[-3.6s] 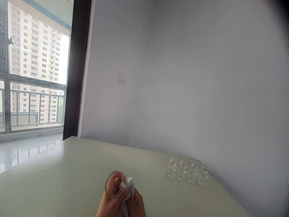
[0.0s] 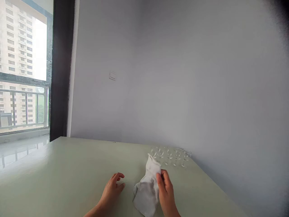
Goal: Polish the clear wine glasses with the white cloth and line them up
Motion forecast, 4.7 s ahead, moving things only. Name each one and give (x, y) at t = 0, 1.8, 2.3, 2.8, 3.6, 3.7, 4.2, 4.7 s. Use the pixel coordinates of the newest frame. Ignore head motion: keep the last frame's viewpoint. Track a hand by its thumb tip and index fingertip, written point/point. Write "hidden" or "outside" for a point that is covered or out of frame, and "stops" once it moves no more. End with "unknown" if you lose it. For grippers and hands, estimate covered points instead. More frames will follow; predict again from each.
white cloth: (147, 188) (137, 205) hidden hidden (135, 156) (136, 153) (121, 153) (92, 194)
left hand: (121, 183)/(123, 179) (118, 179)/(120, 177) (117, 179)/(119, 177) (118, 180)/(120, 178) (116, 178)/(118, 172) (116, 177)/(116, 172) (111, 171)/(110, 169) (109, 171)/(110, 168)
right hand: (157, 175)/(155, 179) outside/(141, 208) unknown

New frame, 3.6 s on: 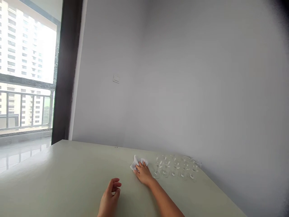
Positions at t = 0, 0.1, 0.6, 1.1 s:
white cloth: (139, 163) (140, 160) (124, 160) (90, 209)
left hand: (118, 189)/(119, 183) (118, 189)/(118, 182) (112, 182)/(111, 178) (110, 182)/(111, 178)
right hand: (134, 171)/(136, 166) (135, 166)/(137, 163) (120, 168)/(121, 162) outside

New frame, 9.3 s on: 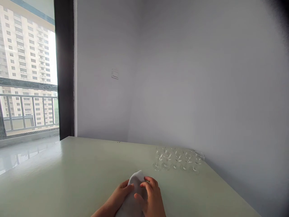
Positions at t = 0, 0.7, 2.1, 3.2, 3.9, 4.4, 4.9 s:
white cloth: (134, 194) (144, 204) (137, 188) hidden (152, 197) stops
clear wine glass: (158, 159) (158, 159) (158, 159) (158, 159) (153, 158) (124, 172) (123, 172)
left hand: (135, 184)/(137, 185) (134, 206)/(142, 205) (123, 167)/(123, 175) (129, 200)/(134, 188) (129, 183)/(131, 184) (126, 177)/(127, 175) (127, 176)/(128, 177)
right hand: (138, 193)/(142, 189) (147, 191)/(143, 187) (159, 182)/(162, 183) unknown

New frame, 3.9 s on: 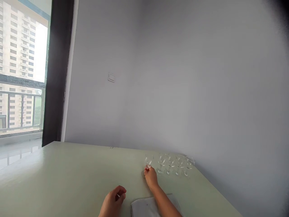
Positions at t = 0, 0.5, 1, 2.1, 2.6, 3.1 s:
clear wine glass: (149, 165) (119, 182) (118, 181) (96, 173) (60, 160) (57, 159)
clear wine glass: (162, 164) (162, 164) (161, 163) (122, 169) (122, 169) (118, 171)
left hand: (123, 194)/(126, 194) (121, 186)/(121, 184) (122, 186)/(122, 186) (100, 173)/(99, 175) (67, 161)/(64, 161) (88, 178)/(88, 171)
right hand: (142, 167)/(142, 168) (124, 189)/(122, 186) (158, 162)/(158, 163) (117, 175)/(117, 176) (116, 174)/(116, 176) (113, 175)/(112, 175)

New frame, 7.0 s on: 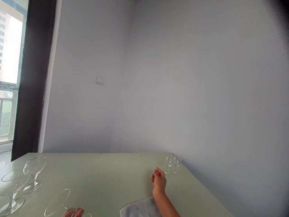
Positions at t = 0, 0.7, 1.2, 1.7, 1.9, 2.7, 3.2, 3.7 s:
clear wine glass: hidden hidden (66, 209) (26, 209) outside outside stops
clear wine glass: (168, 163) (158, 161) (110, 181) (110, 185) (109, 184) (97, 190) (54, 216) outside
right hand: (148, 170)/(146, 168) (153, 161)/(153, 161) (101, 186)/(102, 187) (101, 190)/(101, 190) (100, 190)/(101, 190) (91, 201)/(91, 195) (86, 216)/(91, 189) (86, 212)/(88, 196)

